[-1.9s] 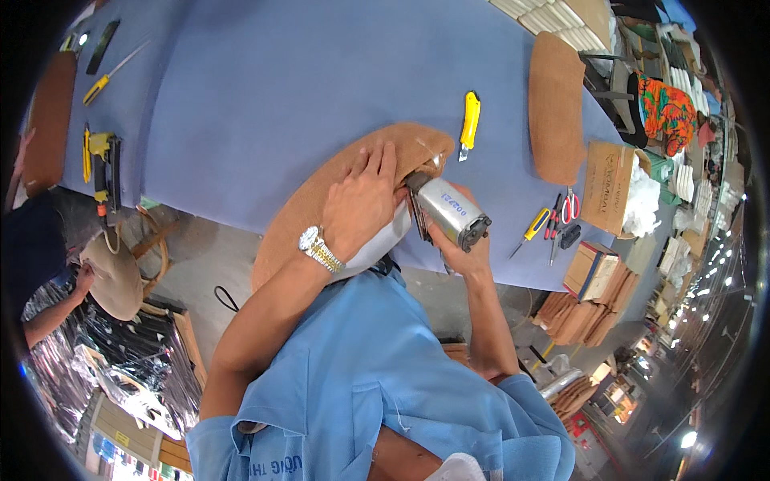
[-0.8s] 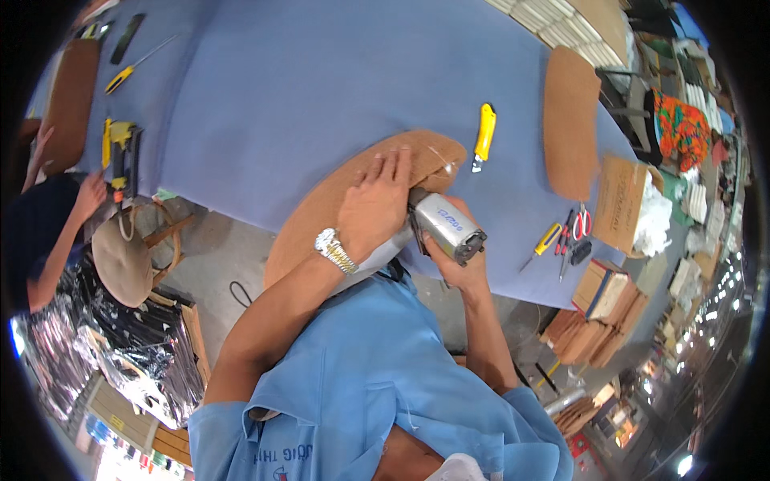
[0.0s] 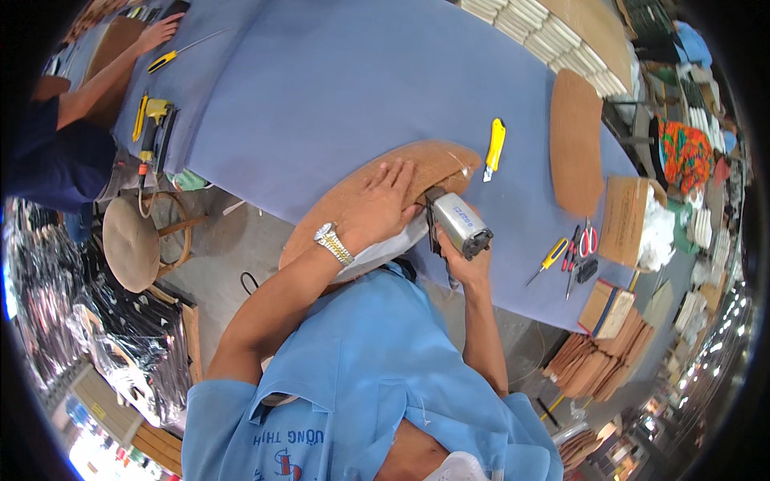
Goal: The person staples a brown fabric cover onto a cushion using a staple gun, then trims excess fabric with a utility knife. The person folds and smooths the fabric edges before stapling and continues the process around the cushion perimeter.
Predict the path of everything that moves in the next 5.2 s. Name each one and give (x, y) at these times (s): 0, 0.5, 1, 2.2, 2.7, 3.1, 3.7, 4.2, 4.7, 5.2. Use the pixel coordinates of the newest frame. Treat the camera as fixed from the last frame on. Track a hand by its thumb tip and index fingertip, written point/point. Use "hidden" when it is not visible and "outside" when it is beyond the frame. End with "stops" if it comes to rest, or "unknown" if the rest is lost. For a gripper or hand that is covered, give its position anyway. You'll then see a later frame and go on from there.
brown fabric-covered cushion with white lining: (378, 207) (382, 203) (376, 206) (394, 185) (425, 204) (421, 207) (420, 202) (421, 201) (405, 216) (417, 209)
silver pneumatic staple gun: (457, 222) (451, 230) (443, 235) (446, 209) (452, 237) (457, 248) (460, 246) (448, 245) (457, 246) (450, 244)
left hand: (414, 210)/(408, 162) (408, 212)/(403, 164) (398, 213)/(401, 163) (403, 157)/(410, 155) (418, 213)/(424, 169) (415, 218)/(420, 171) (417, 221)/(421, 172) (413, 222)/(420, 173) (419, 173)/(424, 163) (410, 222)/(421, 171)
right hand: (438, 232)/(450, 207) (435, 238)/(445, 204) (427, 246)/(436, 213) (425, 224)/(448, 195) (437, 246)/(464, 211) (438, 255)/(461, 218) (441, 252)/(460, 214) (435, 249)/(450, 214) (439, 254)/(457, 220) (434, 252)/(452, 215)

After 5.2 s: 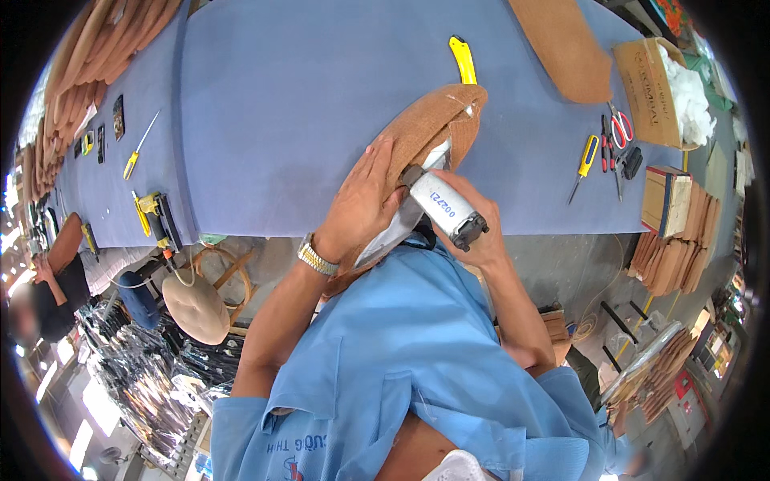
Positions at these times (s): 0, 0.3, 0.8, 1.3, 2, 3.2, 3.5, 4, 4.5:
brown fabric-covered cushion with white lining: (401, 180) (405, 177) (403, 178) (404, 180) (398, 178) (402, 179) (400, 177) (391, 180) (379, 176)
silver pneumatic staple gun: (445, 207) (442, 221) (441, 220) (443, 218) (445, 213) (437, 232) (429, 235) (428, 230) (437, 180)
left hand: (400, 196)/(386, 141) (394, 199)/(381, 142) (393, 199)/(383, 141) (401, 199)/(395, 138) (403, 205)/(380, 155) (390, 211)/(374, 157) (385, 209)/(370, 155) (385, 200)/(375, 154) (396, 210)/(374, 165)
right hand: (432, 221)/(434, 174) (429, 231)/(430, 182) (429, 229)/(428, 185) (430, 234)/(426, 185) (432, 225)/(432, 184) (421, 247)/(418, 199) (418, 249)/(416, 200) (420, 246)/(414, 200) (431, 204)/(423, 168)

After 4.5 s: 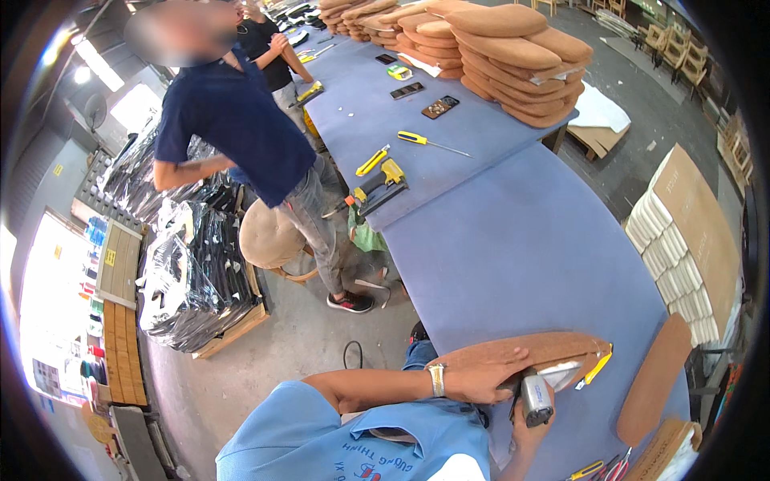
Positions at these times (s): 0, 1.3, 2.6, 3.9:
brown fabric-covered cushion with white lining: (525, 364) (527, 347) (526, 365) (519, 357)
silver pneumatic staple gun: (535, 398) (511, 372) (510, 408) (518, 408)
left hand: (509, 388)/(528, 357) (494, 357)/(514, 331) (490, 377)/(512, 340) (496, 379)/(528, 348)
right hand: (517, 405)/(538, 385) (495, 385)/(524, 361) (494, 415)/(523, 383) (500, 414)/(520, 390)

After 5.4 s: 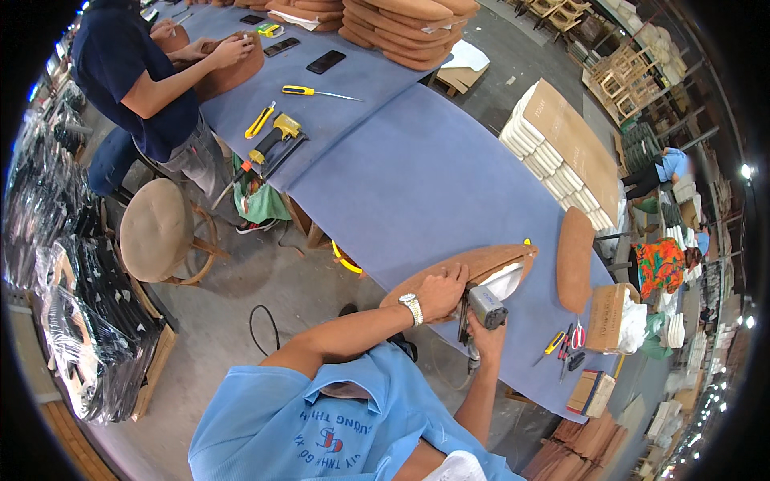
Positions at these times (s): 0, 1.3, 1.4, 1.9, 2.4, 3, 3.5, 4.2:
silver pneumatic staple gun: (484, 307) (483, 303) (484, 304) (491, 308) (484, 305) (479, 319) (478, 323) (447, 325)
left hand: (451, 297)/(462, 264) (455, 293)/(455, 267) (449, 275)/(447, 266) (452, 277)/(451, 266) (452, 305)/(445, 267) (442, 312)/(441, 272) (437, 312)/(443, 269) (435, 302)/(436, 278)
right hand: (466, 314)/(482, 299) (469, 311)/(474, 294) (469, 313)/(474, 296) (474, 313)/(481, 297) (472, 316)/(477, 292) (470, 328)/(474, 296) (467, 332)/(472, 299) (441, 344)/(454, 306)

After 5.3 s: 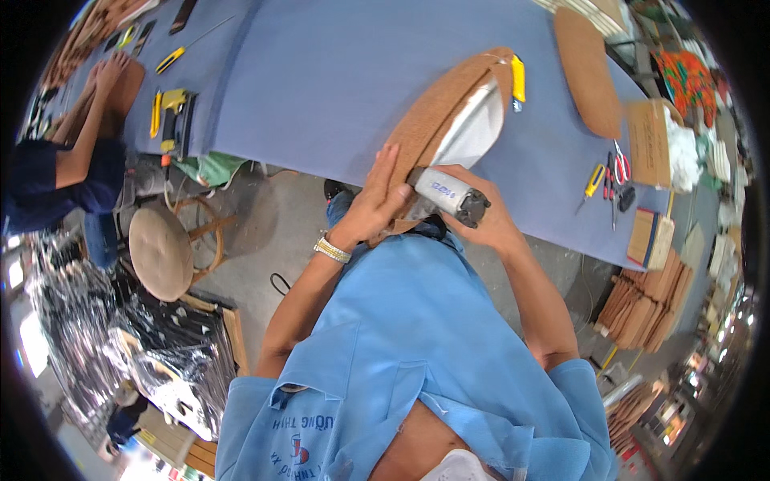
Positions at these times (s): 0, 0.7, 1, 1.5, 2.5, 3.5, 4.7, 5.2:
silver pneumatic staple gun: (449, 195) (448, 212) (450, 220) (444, 213) (439, 218) (433, 237) (431, 242) (437, 234)
left hand: (404, 187)/(391, 147) (409, 205)/(387, 152) (409, 207)/(389, 154) (412, 211)/(388, 154) (402, 214)/(377, 163) (396, 218)/(367, 174) (399, 228)/(379, 177) (399, 224)/(381, 175)
right hand: (442, 216)/(433, 172) (439, 232)/(430, 183) (441, 233)/(434, 189) (437, 227)/(429, 185) (432, 232)/(425, 189) (428, 248)/(419, 208) (425, 261)/(416, 211) (437, 250)/(428, 206)

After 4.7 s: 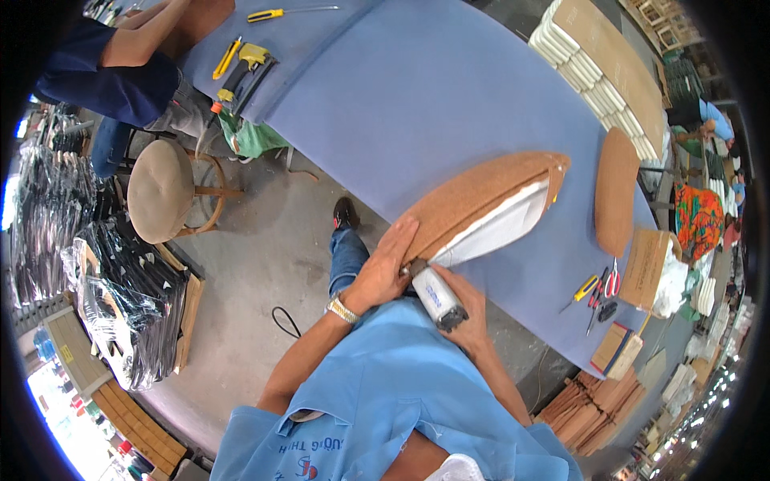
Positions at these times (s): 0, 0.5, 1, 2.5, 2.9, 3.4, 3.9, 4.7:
brown fabric-covered cushion with white lining: (479, 213) (480, 207) (479, 197) (440, 157) (473, 148) (475, 138) (460, 164) (443, 171)
silver pneumatic staple gun: (438, 296) (445, 290) (545, 246) stops
yellow utility knife: (557, 189) (557, 189) (557, 189) (557, 189) (557, 189) (554, 182) (581, 192) (480, 155)
left hand: (409, 273)/(413, 221) (411, 270)/(415, 220) (427, 244)/(438, 208) (416, 209)/(403, 164) (457, 198)/(448, 156) (464, 163)/(449, 152) (465, 127)/(458, 142) (439, 150)/(433, 147)
right hand: (426, 310)/(435, 264) (438, 304)/(446, 264) (537, 247)/(555, 234) (465, 171)/(467, 137) (545, 204)/(556, 196) (545, 185)/(559, 192) (592, 200)/(584, 188) (488, 151)/(499, 145)

